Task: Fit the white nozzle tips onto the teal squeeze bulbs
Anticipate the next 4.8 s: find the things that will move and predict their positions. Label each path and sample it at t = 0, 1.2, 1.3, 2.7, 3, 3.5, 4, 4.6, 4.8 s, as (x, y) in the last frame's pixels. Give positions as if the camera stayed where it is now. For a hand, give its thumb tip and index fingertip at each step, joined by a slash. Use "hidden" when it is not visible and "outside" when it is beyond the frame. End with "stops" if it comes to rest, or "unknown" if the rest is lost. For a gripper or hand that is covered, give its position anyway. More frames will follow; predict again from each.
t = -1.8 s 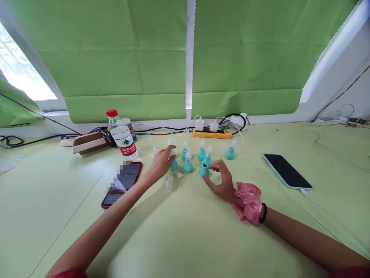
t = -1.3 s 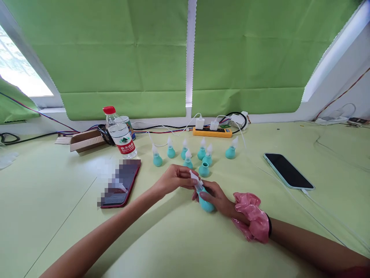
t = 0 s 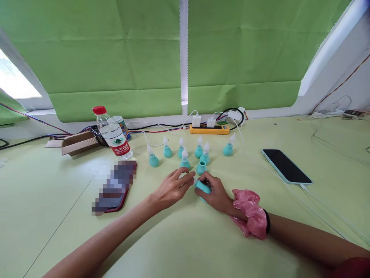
teal squeeze bulb: (203, 188) (205, 184) (205, 184) (205, 187) (204, 187) (201, 204) (204, 232) (218, 165) (217, 165)
left hand: (190, 183)/(195, 183) (181, 175)/(181, 178) (180, 175)/(181, 177) (151, 168)/(153, 157) (159, 181)/(161, 171) (194, 201)/(187, 205) (184, 181)/(177, 200) (182, 187)/(185, 173) (183, 189)/(184, 171)
right hand: (197, 189)/(202, 186) (199, 186)/(200, 181) (199, 185)/(199, 180) (194, 189)/(198, 185) (193, 190)/(198, 186) (191, 211)/(194, 208) (198, 227)/(200, 226) (213, 167)/(214, 163) (213, 169)/(214, 159)

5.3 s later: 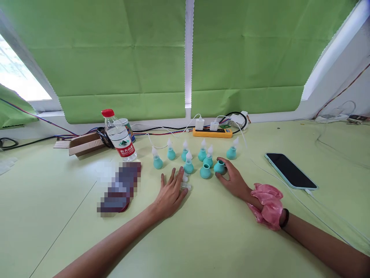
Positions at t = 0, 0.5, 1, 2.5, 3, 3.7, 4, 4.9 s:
teal squeeze bulb: (188, 168) (188, 168) (192, 163) (213, 194) (212, 197) (211, 199) (210, 200) (212, 192)
left hand: (187, 190)/(187, 170) (186, 183)/(185, 168) (193, 154)/(193, 153) (198, 186)/(202, 188) (199, 186)/(198, 191) (195, 190)/(194, 198) (193, 190)/(193, 196) (197, 184)/(194, 188)
right hand: (218, 173)/(217, 160) (219, 172)/(219, 162) (224, 173)/(229, 164) (207, 196)/(207, 189) (207, 196)/(207, 191) (207, 198)/(206, 195) (206, 198)/(205, 196) (205, 193)/(209, 192)

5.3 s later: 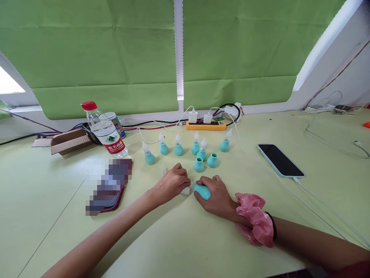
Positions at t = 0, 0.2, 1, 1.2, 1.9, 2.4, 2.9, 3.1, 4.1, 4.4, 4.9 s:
teal squeeze bulb: (202, 192) (202, 192) (206, 185) (205, 184) (208, 204) (202, 183) (221, 163) (227, 151) (223, 159) stops
teal squeeze bulb: (224, 145) (224, 145) (224, 145) (224, 145) (224, 145) (224, 145) (224, 145) (224, 145) (228, 137) (213, 171) (192, 201)
white nozzle tip: (229, 135) (229, 135) (229, 135) (229, 135) (229, 135) (229, 135) (229, 135) (229, 135) (239, 126) (224, 148) (180, 182)
left hand: (189, 182)/(190, 186) (185, 184)/(184, 191) (183, 172)/(183, 176) (182, 172)/(183, 176) (181, 163)/(177, 182) (181, 181)/(181, 167) (193, 178)/(188, 172) (192, 172)/(190, 171) (180, 175)/(182, 173) (175, 177)/(177, 170) (181, 169)/(176, 186)
right hand: (198, 191)/(199, 189) (198, 192)/(198, 190) (197, 185)/(200, 181) (196, 186)/(198, 183) (201, 206)/(199, 203) (197, 183)/(195, 180) (217, 162)/(214, 157) (224, 150)/(225, 147) (231, 131)/(232, 132) (212, 160)/(212, 158) (184, 197)/(192, 198)

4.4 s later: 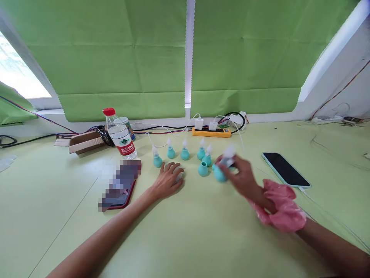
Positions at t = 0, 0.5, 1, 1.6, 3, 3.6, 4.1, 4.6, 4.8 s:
teal squeeze bulb: (220, 172) (200, 200) (202, 191) (201, 194) (201, 194) (201, 194) (200, 192) (199, 203) (198, 205)
white nozzle tip: (230, 153) (189, 182) hidden hidden hidden hidden hidden hidden hidden
left hand: (181, 179)/(184, 173) (189, 172)/(184, 187) (183, 174)/(185, 167) (193, 179)/(195, 181) (191, 182)/(189, 187) (189, 181)/(189, 183) (175, 171)/(178, 171) (195, 191)/(185, 202) (197, 191)/(183, 204)
right hand: (219, 164)/(218, 162) (191, 198)/(198, 200) (198, 185)/(193, 184) (195, 184)/(195, 189) (195, 185)/(199, 191) (195, 183)/(197, 189) (191, 193)/(199, 196) (191, 206)/(194, 206) (191, 211)/(193, 209)

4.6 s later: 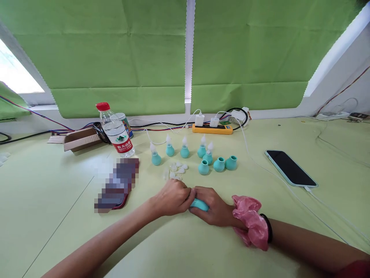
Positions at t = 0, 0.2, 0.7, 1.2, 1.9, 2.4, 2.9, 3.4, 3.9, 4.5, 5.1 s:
teal squeeze bulb: (199, 205) (199, 208) (199, 207) (203, 193) (224, 153) stops
teal squeeze bulb: (208, 158) (208, 158) (208, 158) (208, 158) (208, 158) (216, 147) (200, 204) (197, 194) (198, 194) (198, 193) (199, 190)
white nozzle tip: (210, 147) (210, 147) (210, 147) (210, 147) (210, 147) (230, 131) (183, 186) hidden hidden hidden hidden
left hand: (196, 192)/(184, 203) (198, 192)/(182, 205) (182, 169)/(178, 170) (185, 181)/(189, 174) (187, 181)/(192, 173) (184, 175)/(187, 170) (189, 172)/(175, 186) (178, 168)/(178, 167) (188, 180)/(190, 180) (187, 177)/(189, 178) (183, 174)/(182, 179)
right hand: (191, 208)/(194, 207) (191, 214)/(193, 211) (193, 214)/(193, 209) (200, 193)/(199, 186) (218, 145)/(219, 139) (220, 141)/(218, 138) (189, 199)/(188, 200) (192, 180)/(187, 182) (193, 179)/(188, 184) (192, 180)/(190, 184) (196, 177)/(193, 181)

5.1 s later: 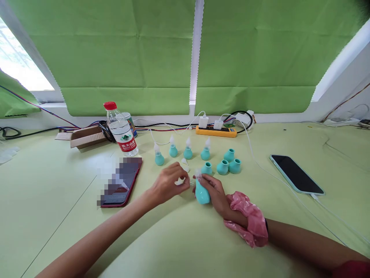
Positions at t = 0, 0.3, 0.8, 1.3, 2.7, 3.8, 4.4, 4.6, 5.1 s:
teal squeeze bulb: (202, 192) (201, 194) (199, 202) (196, 192) (190, 184) stops
teal squeeze bulb: (205, 154) (205, 154) (205, 154) (205, 154) (204, 154) (204, 192) (203, 186) stops
white nozzle tip: (208, 143) (208, 143) (208, 143) (208, 143) (205, 143) (183, 172) hidden hidden hidden
left hand: (187, 176)/(186, 181) (177, 172)/(178, 178) (199, 185)/(186, 199) (184, 173)/(183, 168) (187, 182)/(193, 167) (183, 163)/(184, 169) (183, 171)/(186, 167) (190, 174)/(192, 171) (190, 175)/(194, 173)
right hand: (199, 179)/(196, 182) (191, 189)/(193, 188) (188, 206)/(192, 207) (190, 194)/(187, 186) (203, 156)/(200, 148) (192, 194)/(190, 190) (198, 176)/(194, 181) (200, 176)/(196, 180) (201, 178)/(197, 182)

